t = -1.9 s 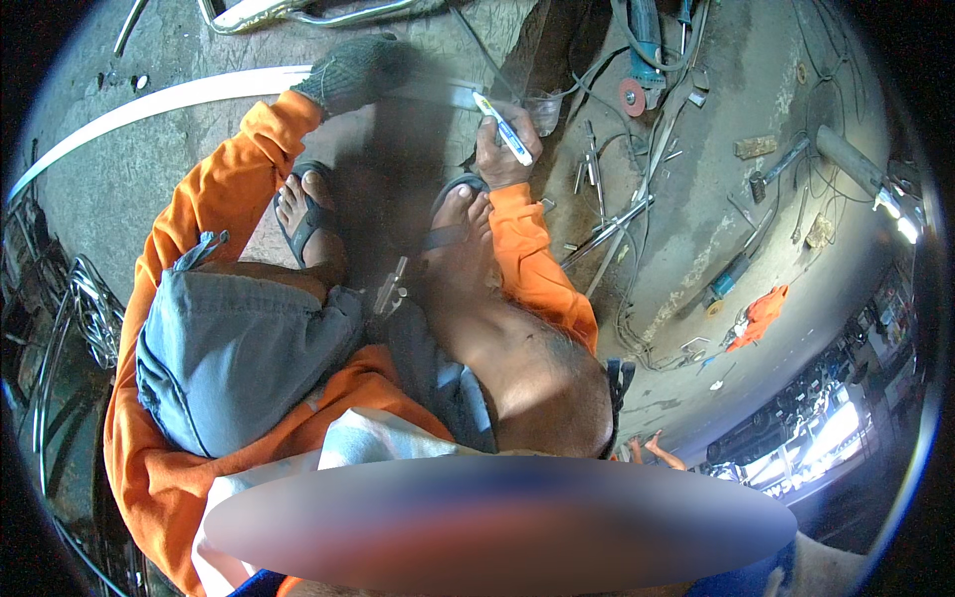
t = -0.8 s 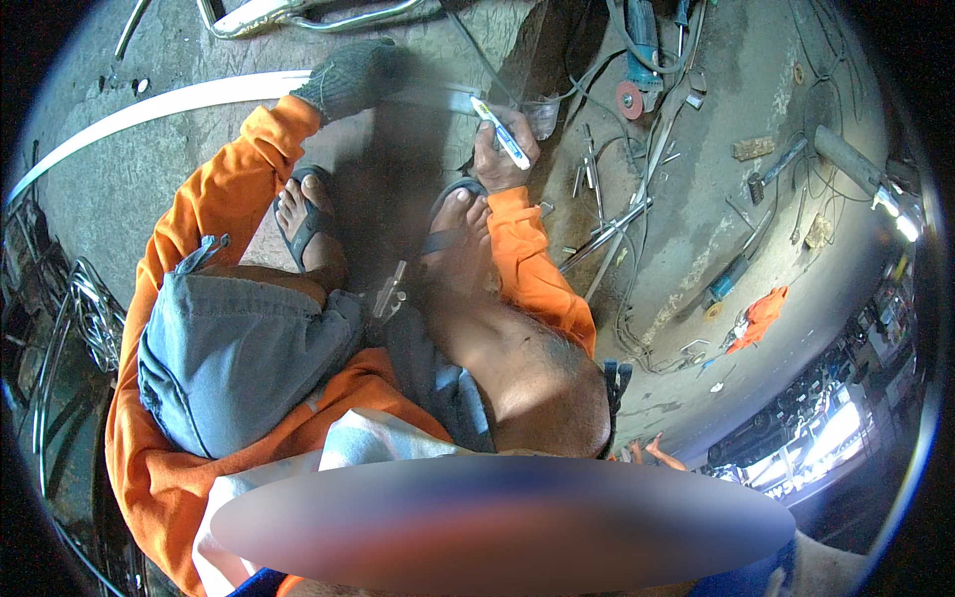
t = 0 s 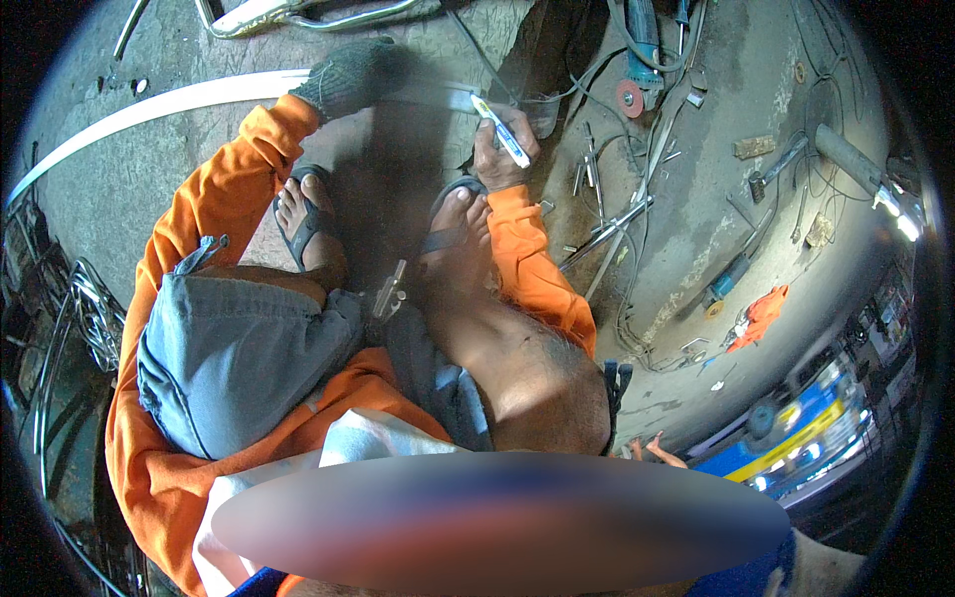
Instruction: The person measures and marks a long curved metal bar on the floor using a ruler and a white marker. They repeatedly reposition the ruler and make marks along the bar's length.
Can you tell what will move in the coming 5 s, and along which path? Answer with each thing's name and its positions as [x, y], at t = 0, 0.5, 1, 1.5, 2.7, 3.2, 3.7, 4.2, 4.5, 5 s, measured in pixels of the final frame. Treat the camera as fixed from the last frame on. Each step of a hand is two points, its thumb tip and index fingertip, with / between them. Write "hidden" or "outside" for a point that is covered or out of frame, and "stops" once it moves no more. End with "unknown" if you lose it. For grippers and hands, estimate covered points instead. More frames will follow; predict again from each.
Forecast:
white marker pen: [501, 131] [501, 130] [500, 129] [500, 130] [500, 130] [501, 130] [526, 151] stops
right hand: [485, 121]/[490, 107] [484, 120]/[490, 106] [486, 120]/[490, 109] [486, 120]/[490, 108] [485, 119]/[491, 109] [486, 119]/[490, 110] [516, 139]/[517, 130] stops

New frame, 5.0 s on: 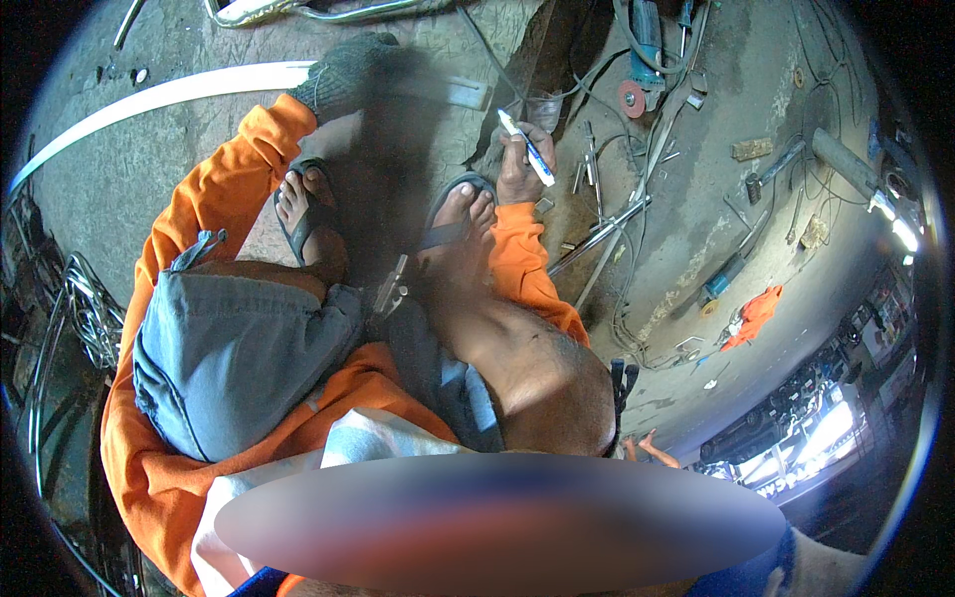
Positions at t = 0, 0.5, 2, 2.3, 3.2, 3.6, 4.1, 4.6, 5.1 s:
white marker pen: [525, 148] [488, 133] [478, 122] stops
right hand: [516, 137]/[518, 127] [471, 126]/[480, 107] [461, 116]/[471, 99] stops

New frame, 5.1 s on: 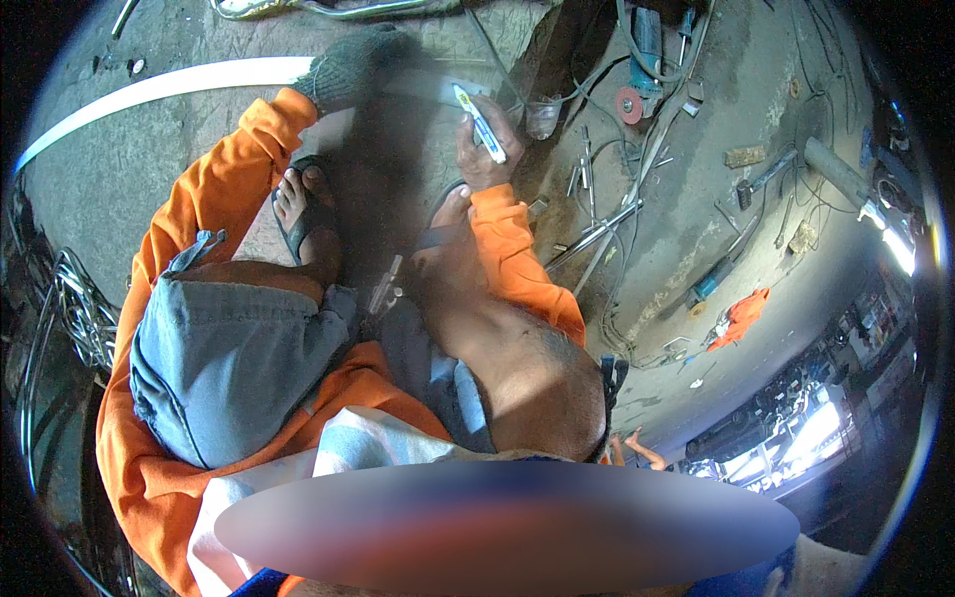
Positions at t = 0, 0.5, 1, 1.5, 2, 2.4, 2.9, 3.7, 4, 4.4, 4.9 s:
white marker pen: [480, 124] [495, 159] [485, 162] [486, 159] [471, 127] [469, 122] [468, 121] [476, 130] [496, 125] [471, 98] [468, 93]
steel ruler: [421, 82] [423, 85] [423, 86] [424, 86] [420, 81] [423, 82] [423, 82] [423, 80] [420, 83] [408, 72] [402, 67]
left hand: [395, 63]/[411, 49] [402, 68]/[417, 56] [404, 65]/[421, 55] [409, 67]/[425, 54] [413, 71]/[429, 57] [414, 71]/[430, 57] [415, 70]/[429, 57] [412, 72]/[426, 56] [346, 56]/[352, 48] [330, 50]/[336, 46] [336, 63]/[339, 57]
right hand: [465, 118]/[474, 101] [481, 152]/[488, 135] [470, 154]/[478, 139] [472, 153]/[481, 136] [455, 124]/[463, 104] [452, 115]/[459, 96] [451, 113]/[459, 93] [458, 124]/[465, 103] [477, 121]/[506, 93] [459, 131]/[469, 73] [469, 106]/[461, 76]

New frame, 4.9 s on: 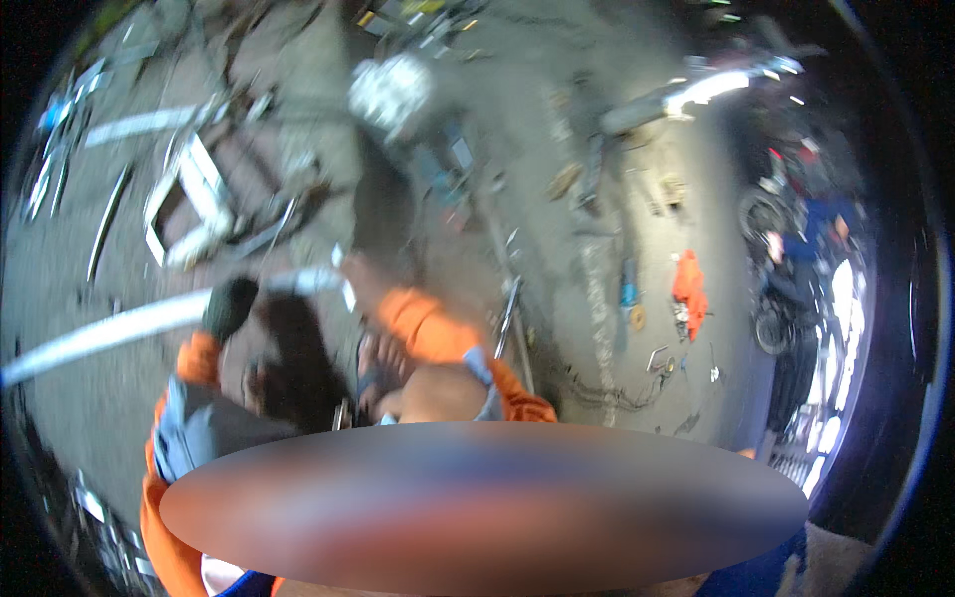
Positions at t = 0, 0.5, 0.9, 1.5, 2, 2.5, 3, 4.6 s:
white marker pen: [343, 279] [367, 268] [398, 259] [398, 283] [375, 285] [372, 284] [371, 283] [415, 270]
steel ruler: [294, 281] [306, 278] [326, 274] stops
long curved flat metal bar: [155, 318] [159, 312] [173, 306] [175, 309] [184, 308] stops
left hand: [251, 292]/[252, 288] [250, 303]/[255, 292] [268, 296]/[275, 286] [274, 284]/[282, 272] stops
right hand: [349, 289]/[333, 269] [372, 273]/[351, 257] [391, 270]/[385, 243] [387, 278]/[380, 269] [360, 282]/[360, 271] [357, 283]/[358, 271] [356, 282]/[357, 269] [401, 265]/[397, 257]

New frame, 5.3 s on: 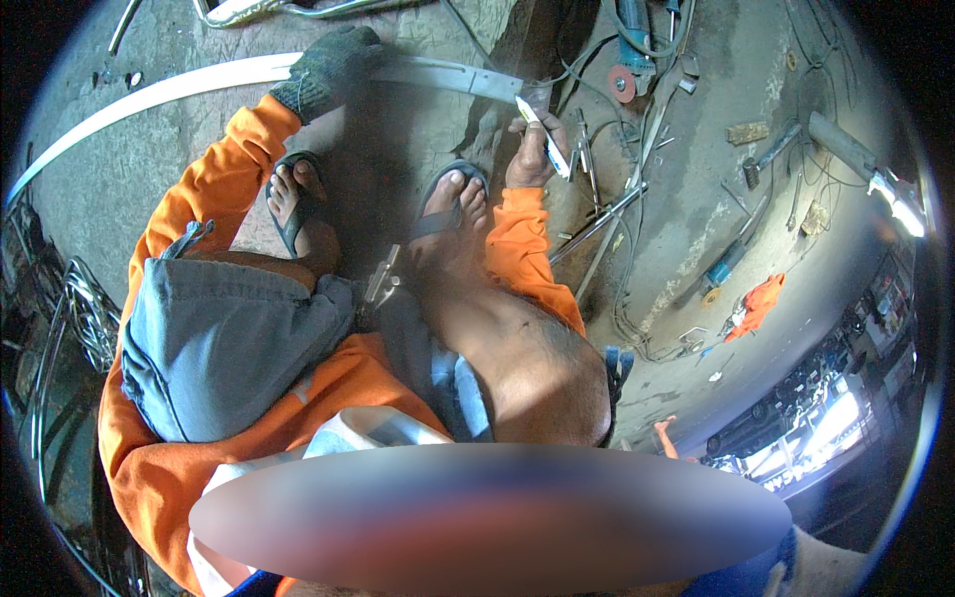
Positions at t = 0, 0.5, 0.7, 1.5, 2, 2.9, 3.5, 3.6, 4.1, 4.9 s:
white marker pen: [543, 136] [539, 135] [521, 132] [468, 106] [466, 106] [466, 112] [464, 107] stops
long curved flat metal bar: [230, 72] [229, 73] [228, 72] [220, 75] [208, 74] stops
left hand: [368, 64]/[383, 52] [373, 60]/[385, 49] [375, 61]/[390, 50] [375, 67]/[394, 52] [380, 65]/[397, 52] [374, 62]/[408, 46] [379, 60]/[400, 49] [378, 62]/[399, 50] [380, 63]/[398, 51] [389, 64]/[410, 48]
right hand: [534, 125]/[532, 113] [530, 124]/[527, 114] [506, 120]/[506, 108] [450, 98]/[455, 80] [448, 98]/[453, 80] [451, 100]/[453, 87] [447, 100]/[453, 81] stops

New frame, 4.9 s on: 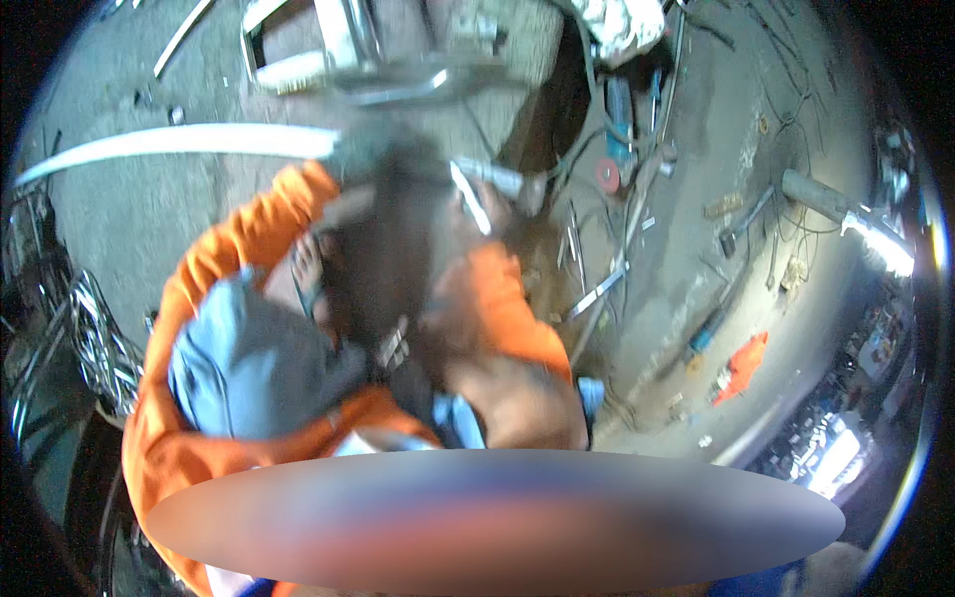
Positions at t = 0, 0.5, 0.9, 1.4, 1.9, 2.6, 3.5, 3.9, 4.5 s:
white marker pen: [470, 197] [472, 197] [471, 196] [471, 197] [478, 222] [475, 222] [465, 212] [468, 212] [466, 199]
right hand: [457, 187]/[462, 173] [459, 190]/[464, 173] [460, 188]/[464, 173] [457, 189]/[463, 173] [462, 213]/[467, 198] [457, 215]/[463, 199] [449, 204]/[456, 186] [452, 204]/[460, 186] [451, 191]/[457, 172]

